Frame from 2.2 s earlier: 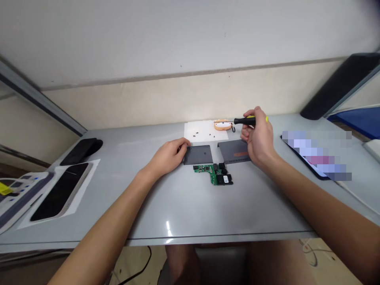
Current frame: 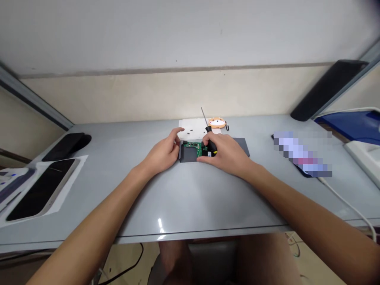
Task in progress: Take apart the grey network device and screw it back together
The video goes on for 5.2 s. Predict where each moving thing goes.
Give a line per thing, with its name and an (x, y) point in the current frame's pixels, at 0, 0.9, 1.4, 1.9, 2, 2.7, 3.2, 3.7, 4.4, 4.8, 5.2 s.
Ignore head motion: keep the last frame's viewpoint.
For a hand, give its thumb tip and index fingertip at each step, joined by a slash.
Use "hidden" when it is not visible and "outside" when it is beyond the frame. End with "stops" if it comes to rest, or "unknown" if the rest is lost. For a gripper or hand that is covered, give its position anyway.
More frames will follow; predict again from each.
black and yellow screwdriver: (210, 136) (209, 138) (211, 137) (209, 138) (209, 138) (233, 126) (229, 130) (233, 127) (238, 128) (233, 131) (232, 132)
green circuit board: (201, 149) (202, 152) (201, 152) (201, 154) (201, 154) (201, 155) (200, 155) (201, 155) stops
grey metal bottom tray: (194, 153) (196, 156) (196, 157) (196, 158) (195, 158) (195, 158) (194, 159) (194, 158) (196, 161) stops
small black screw: (209, 134) (209, 134) (209, 134) (209, 134) (209, 134) (209, 134) (209, 134) (209, 133) (205, 139) (198, 146) (199, 146)
left hand: (176, 147)/(184, 131) (180, 146)/(189, 133) (180, 145)/(189, 133) (181, 143)/(189, 134) (184, 143)/(191, 135) (204, 163)/(208, 143) (203, 164)/(210, 145) (203, 164)/(211, 148) (203, 156)/(201, 145) (197, 147)/(198, 148) (196, 148)/(196, 149)
right hand: (199, 159)/(206, 149) (199, 162)/(207, 153) (199, 162)/(209, 151) (198, 163)/(205, 153) (198, 164)/(204, 154) (225, 120)/(223, 126) (223, 119)/(223, 130) (230, 113)/(228, 128) (252, 100)/(234, 126) (242, 105)/(228, 129) (240, 106)/(227, 130)

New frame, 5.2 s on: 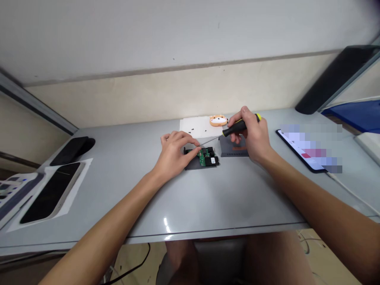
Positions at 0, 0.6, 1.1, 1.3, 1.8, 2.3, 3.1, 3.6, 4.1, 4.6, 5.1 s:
black and yellow screwdriver: (234, 128) (235, 125) (239, 128) (237, 131) (232, 134) (230, 135) (210, 129) (219, 123) (219, 124) (223, 127) (220, 125)
small black screw: (200, 145) (200, 147) (210, 151) (211, 152) (214, 151) (214, 152) hidden hidden hidden hidden hidden
left hand: (198, 147)/(198, 148) (206, 156)/(206, 142) (209, 166)/(212, 150) (210, 166)/(213, 151) (210, 165)/(213, 151) (210, 165)/(213, 152) (210, 165)/(207, 161) stops
right hand: (241, 101)/(229, 127) (247, 97)/(240, 117) (249, 100)/(246, 120) (241, 106)/(241, 124) (233, 114)/(233, 128) (229, 115)/(232, 130) (197, 120)/(204, 130) (212, 98)/(213, 121) (216, 96)/(220, 118) (220, 93)/(225, 115) (229, 86)/(220, 111)

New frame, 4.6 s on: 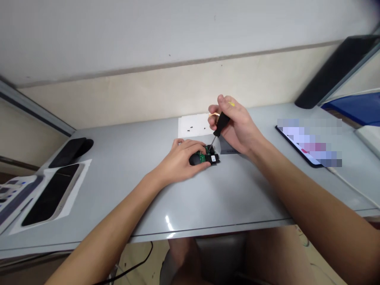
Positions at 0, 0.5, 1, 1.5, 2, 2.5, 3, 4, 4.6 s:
right hand: (217, 89)/(223, 111) (226, 81)/(218, 108) (225, 80)/(214, 106) (230, 76)/(220, 107) (214, 92)/(225, 113) (219, 88)/(223, 111) (222, 85)/(214, 105) (230, 78)/(224, 113) (225, 82)/(226, 108)

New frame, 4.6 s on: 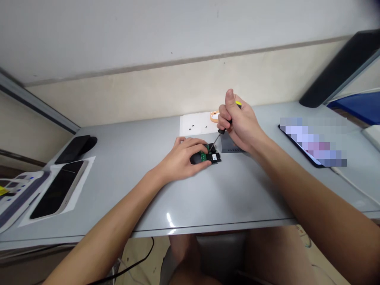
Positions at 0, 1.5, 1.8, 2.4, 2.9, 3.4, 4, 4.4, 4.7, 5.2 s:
black and yellow screwdriver: (226, 124) (217, 120) (219, 122) (224, 123) (223, 123) (225, 123) (224, 121) (221, 117) (224, 123) (225, 117)
left hand: (210, 162)/(207, 158) (210, 162)/(206, 157) (210, 162)/(207, 157) (210, 162)/(209, 151) (197, 151)/(199, 145) (188, 146)/(189, 151) (209, 162)/(209, 157) stops
right hand: (227, 80)/(227, 107) (222, 84)/(211, 107) (212, 93)/(223, 111) (221, 82)/(222, 108) (221, 84)/(226, 112) (227, 80)/(226, 108) (229, 81)/(225, 108) (228, 83)/(219, 103) (220, 92)/(232, 111) (234, 79)/(225, 102)

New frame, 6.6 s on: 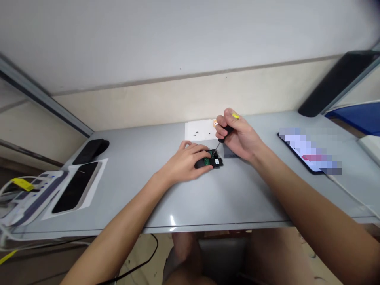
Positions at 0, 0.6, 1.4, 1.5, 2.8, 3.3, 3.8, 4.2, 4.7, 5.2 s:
black and yellow screwdriver: (225, 132) (219, 130) (226, 130) (224, 127) (229, 125) (222, 128) (221, 129) (223, 128) (220, 122) (213, 129)
small black screw: (210, 134) (210, 134) (210, 134) (210, 134) (210, 134) (195, 141) (195, 142) (196, 142) (197, 144) (196, 152)
left hand: (212, 166)/(211, 162) (211, 166)/(211, 162) (211, 166)/(210, 162) (211, 166)/(210, 162) (191, 138)/(195, 150) (193, 143)/(194, 142) (195, 144)/(195, 146) (195, 143)/(196, 145) (196, 145)/(198, 147) (185, 148)/(194, 153)
right hand: (220, 106)/(231, 122) (217, 108)/(222, 119) (225, 101)/(221, 119) (229, 99)/(217, 118) (224, 111)/(228, 125) (220, 105)/(222, 126) (220, 106)/(221, 127) (221, 110)/(223, 126) (223, 106)/(225, 119) (211, 117)/(217, 125)

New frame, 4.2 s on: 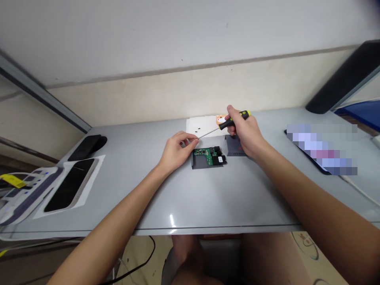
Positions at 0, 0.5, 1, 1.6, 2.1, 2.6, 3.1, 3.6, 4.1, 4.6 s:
black and yellow screwdriver: (227, 123) (225, 116) (218, 124) (207, 126) (202, 124) (206, 120) (202, 123) stops
small black screw: (198, 139) (200, 140) (199, 149) (197, 150) hidden hidden hidden hidden hidden hidden
left hand: (197, 140)/(198, 142) (199, 142)/(200, 144) (187, 144)/(196, 150) (189, 147)/(196, 152) stops
right hand: (227, 103)/(228, 121) (229, 98)/(231, 113) (216, 110)/(221, 120) (201, 118)/(207, 123) (184, 120)/(198, 119) (215, 84)/(191, 104) (210, 88)/(196, 112) (194, 98)/(201, 114) (200, 94)/(207, 112) (197, 94)/(203, 113)

